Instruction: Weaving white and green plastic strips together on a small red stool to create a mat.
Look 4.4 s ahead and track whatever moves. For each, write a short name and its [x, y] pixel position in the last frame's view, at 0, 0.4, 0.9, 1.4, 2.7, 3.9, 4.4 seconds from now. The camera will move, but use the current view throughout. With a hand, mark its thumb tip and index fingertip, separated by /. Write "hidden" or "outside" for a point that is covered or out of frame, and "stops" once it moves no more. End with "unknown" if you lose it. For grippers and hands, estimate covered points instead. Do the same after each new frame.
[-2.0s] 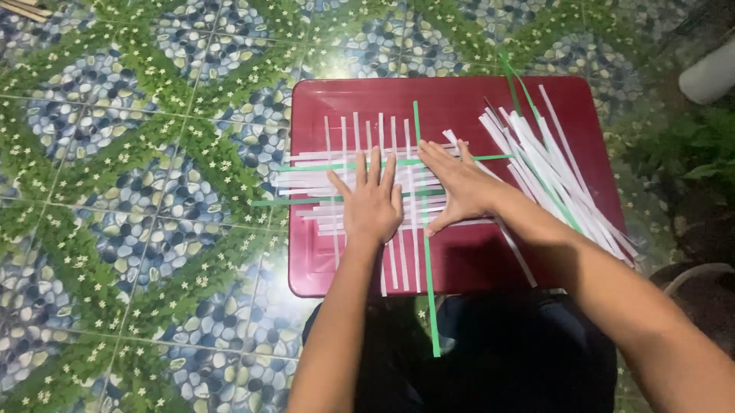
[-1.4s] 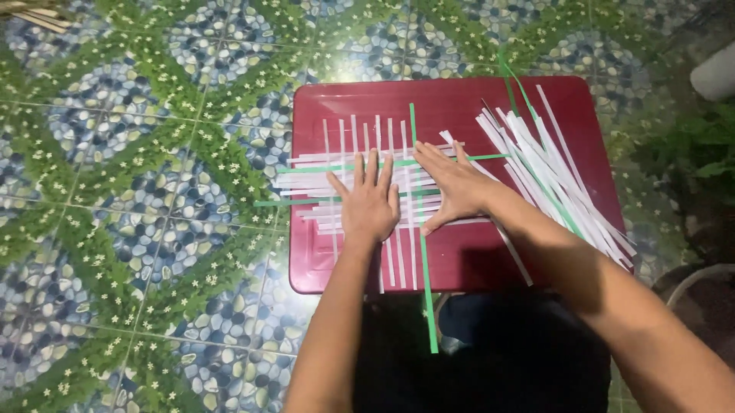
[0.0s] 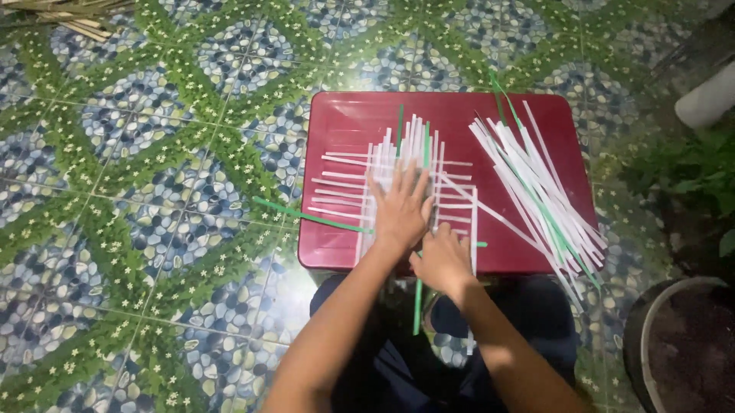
left hand: [435, 197]/[430, 171] [407, 218]/[396, 192] stops
right hand: [412, 256]/[428, 239] [448, 255]/[451, 231] [432, 197]/[430, 175] [418, 182]/[412, 167] [411, 187]/[401, 181] [399, 188]/[396, 170] [400, 185]/[389, 168]

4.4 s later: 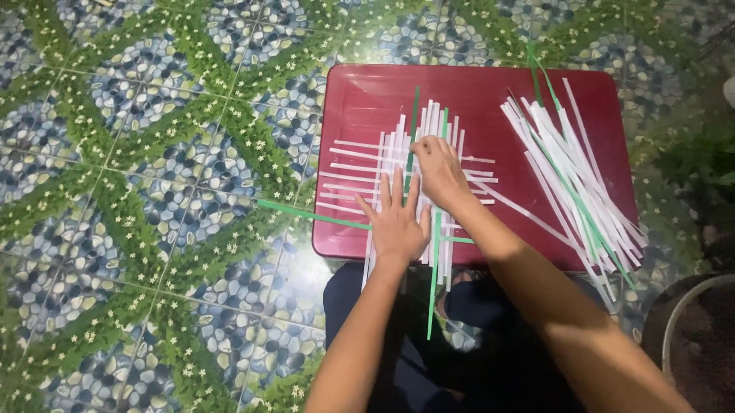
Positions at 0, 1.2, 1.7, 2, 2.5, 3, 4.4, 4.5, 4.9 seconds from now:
white plastic strip: [524, 215] [524, 215] [524, 215] [524, 215] [524, 215] [524, 215] [553, 211] [564, 200] [567, 168]
left hand: [428, 206]/[417, 177] [437, 207]/[425, 176] [436, 195]/[424, 163] [432, 196]/[421, 163] [441, 191]/[429, 160] [449, 180]/[450, 144] [442, 180]/[441, 153] stops
right hand: [423, 168]/[413, 149] [379, 287]/[379, 287] [381, 284]/[379, 284] [356, 318]/[354, 317] [401, 334]/[397, 332] [521, 308]/[514, 315] [557, 208]/[548, 209] [568, 202]/[557, 205] [568, 159]/[562, 155]

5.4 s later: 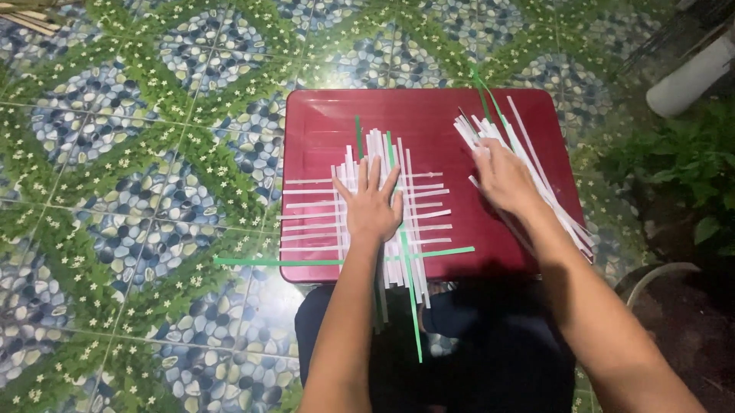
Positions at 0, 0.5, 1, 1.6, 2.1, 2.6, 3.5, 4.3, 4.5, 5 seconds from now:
white plastic strip: [511, 189] [494, 193] [507, 187] [496, 183] [487, 180] [482, 181] [487, 181] [475, 172] stops
right hand: [480, 151]/[478, 146] [452, 164]/[443, 157] [443, 168]/[436, 164] [437, 164]/[425, 163] [427, 167]/[419, 166] [422, 157]/[417, 160] [424, 160]/[421, 161] [417, 160]/[417, 155] [400, 160]/[392, 143] [399, 164]/[396, 146]

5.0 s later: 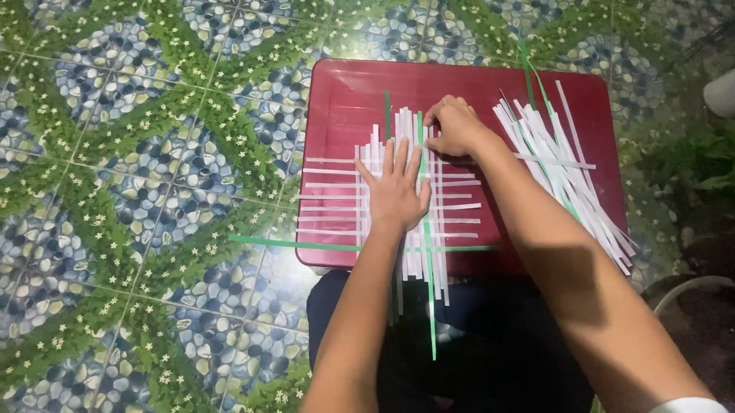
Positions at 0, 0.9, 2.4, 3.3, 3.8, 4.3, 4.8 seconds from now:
white plastic strip: [517, 156] [516, 158] [510, 145] [510, 145] [499, 124] stops
right hand: [430, 145]/[428, 126] [439, 137]/[426, 111] [426, 138]/[416, 114] [429, 140]/[415, 103] [422, 138]/[429, 110] [424, 138]/[423, 120] [479, 138]/[476, 126]

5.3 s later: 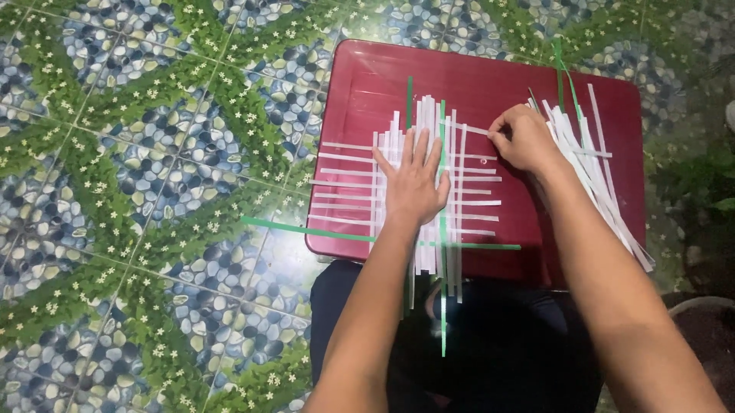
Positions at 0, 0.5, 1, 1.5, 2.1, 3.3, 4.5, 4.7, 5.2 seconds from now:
white plastic strip: [525, 139] [526, 153] [520, 157] [531, 144] [554, 161] [538, 187] [526, 187] [521, 179] [481, 169]
left hand: [445, 174]/[441, 139] [445, 174]/[440, 140] [444, 174]/[440, 140] [445, 173]/[440, 139] [453, 176]/[448, 143] [448, 171]/[452, 144] [424, 181]/[422, 142] [427, 186]/[414, 153] [425, 185]/[403, 152]
right hand: [490, 137]/[492, 133] [487, 138]/[484, 130] [488, 134]/[480, 131] [492, 131]/[482, 128] [513, 135]/[505, 133] [467, 207]/[471, 161] [460, 210]/[461, 161] [460, 187]/[461, 152] [431, 188]/[426, 135]

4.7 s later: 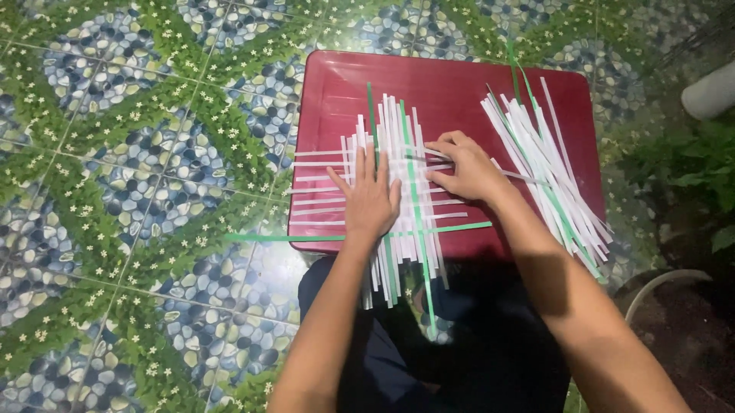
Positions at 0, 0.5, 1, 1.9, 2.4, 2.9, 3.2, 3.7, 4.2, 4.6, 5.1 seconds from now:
white plastic strip: [485, 168] [448, 161] [444, 158] [444, 159] [444, 160] [442, 159] [443, 160] [443, 160] [441, 159] [430, 163] [392, 174]
left hand: [400, 181]/[385, 152] [398, 180]/[375, 152] [398, 180]/[375, 150] [398, 177]/[377, 151] [399, 175]/[375, 148] [397, 173]/[377, 151] [388, 169]/[365, 140] [365, 171]/[346, 143] [357, 152]/[324, 131] [316, 178]/[307, 149] [322, 176]/[309, 149]
right hand: [430, 180]/[428, 148] [404, 183]/[396, 135] [405, 183]/[396, 132] [408, 179]/[396, 136] [410, 180]/[396, 137] [410, 180]/[394, 136] [408, 180]/[394, 136] [405, 181]/[394, 136] [406, 181]/[395, 136] [382, 193]/[370, 156] [351, 243]/[335, 171]

